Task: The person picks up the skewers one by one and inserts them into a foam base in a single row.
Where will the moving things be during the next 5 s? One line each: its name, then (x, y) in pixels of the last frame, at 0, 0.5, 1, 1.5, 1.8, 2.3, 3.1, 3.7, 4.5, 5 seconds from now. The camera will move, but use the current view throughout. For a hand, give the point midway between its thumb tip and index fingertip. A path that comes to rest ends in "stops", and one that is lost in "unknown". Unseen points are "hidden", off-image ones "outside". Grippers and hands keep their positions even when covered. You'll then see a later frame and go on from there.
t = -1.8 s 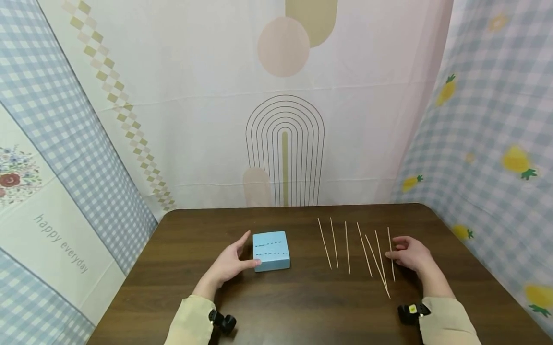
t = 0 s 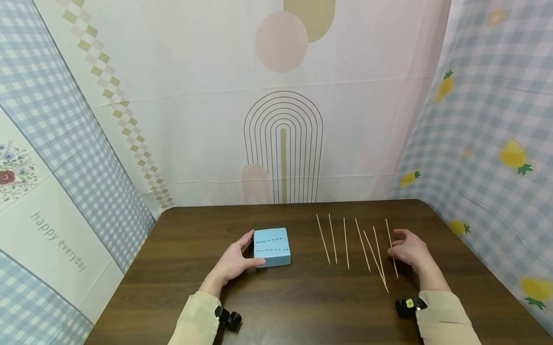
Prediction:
thin wooden skewer: (392, 248) (362, 225) (296, 208) (273, 210) (270, 215) (268, 218) (261, 226) (259, 230) (256, 234) (257, 236)
right hand: (394, 241) (359, 221) (293, 214) (269, 218) (267, 220) (265, 222) (261, 230) (259, 235) (257, 240) (258, 242)

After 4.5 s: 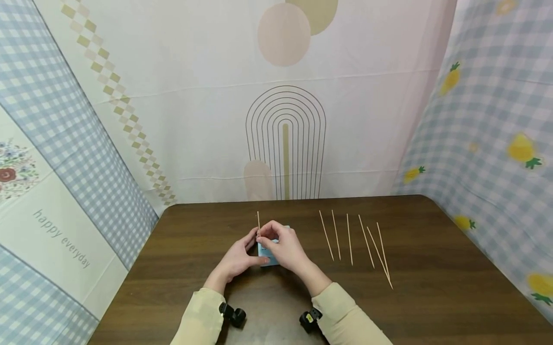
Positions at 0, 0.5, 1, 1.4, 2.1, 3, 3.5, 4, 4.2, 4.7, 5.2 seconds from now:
right hand: (260, 237) (261, 239) (262, 243) (262, 244) (263, 244) (317, 242) (373, 239) (383, 245) stops

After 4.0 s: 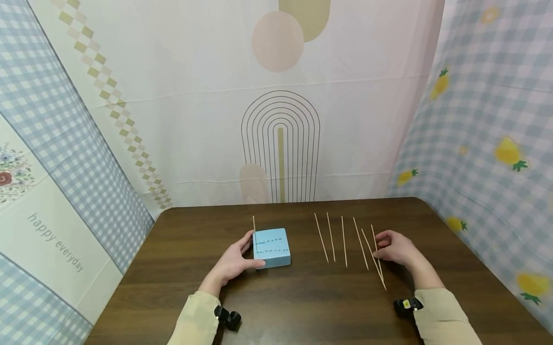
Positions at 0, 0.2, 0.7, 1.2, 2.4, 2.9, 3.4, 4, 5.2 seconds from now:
thin wooden skewer: (378, 251) (378, 251) (378, 253) (380, 253) (369, 227) (358, 222) (337, 230) (297, 231) (266, 221)
right hand: (377, 246) (377, 247) (379, 246) (381, 245) (370, 220) (358, 216) (338, 226) (298, 229) (266, 224)

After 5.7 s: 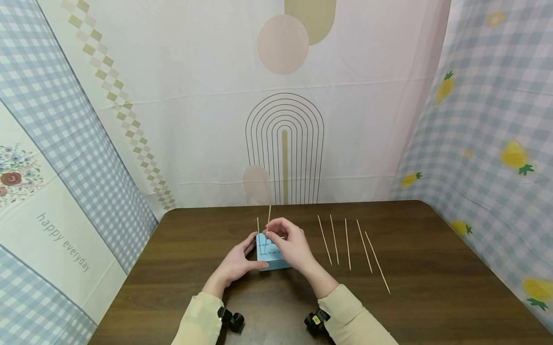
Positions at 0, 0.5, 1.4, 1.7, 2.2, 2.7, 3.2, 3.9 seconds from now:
right hand: (268, 230) (267, 235) (267, 239) (266, 239) (266, 239) (266, 245) stops

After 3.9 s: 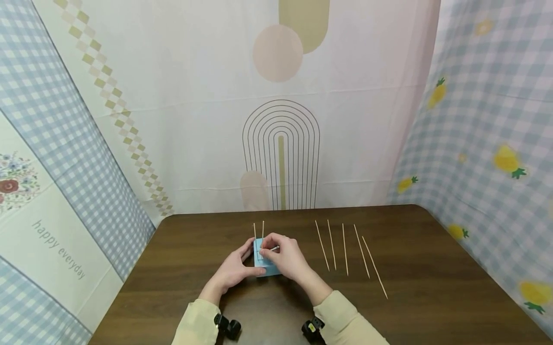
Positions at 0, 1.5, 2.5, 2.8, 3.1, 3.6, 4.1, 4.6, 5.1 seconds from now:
thin wooden skewer: (374, 267) (374, 267) (378, 266) (380, 265) (381, 261) (368, 249) (338, 242) (308, 234) (285, 220)
right hand: (263, 249) (370, 249) (376, 255) (378, 254) (380, 248) (367, 236) (339, 230) (310, 227) (285, 220)

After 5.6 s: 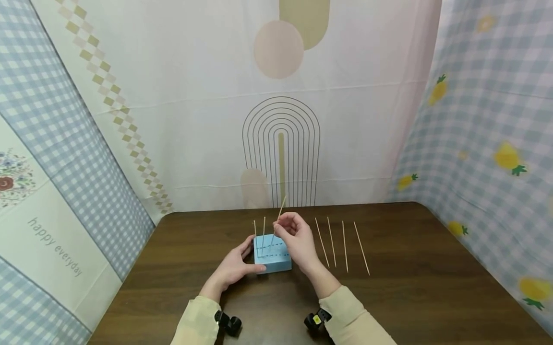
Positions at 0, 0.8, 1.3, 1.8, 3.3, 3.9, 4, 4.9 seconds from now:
thin wooden skewer: (277, 222) (273, 227) (271, 229) (270, 230) stops
right hand: (278, 222) (273, 226) (271, 229) (271, 229) (270, 234) (269, 235) stops

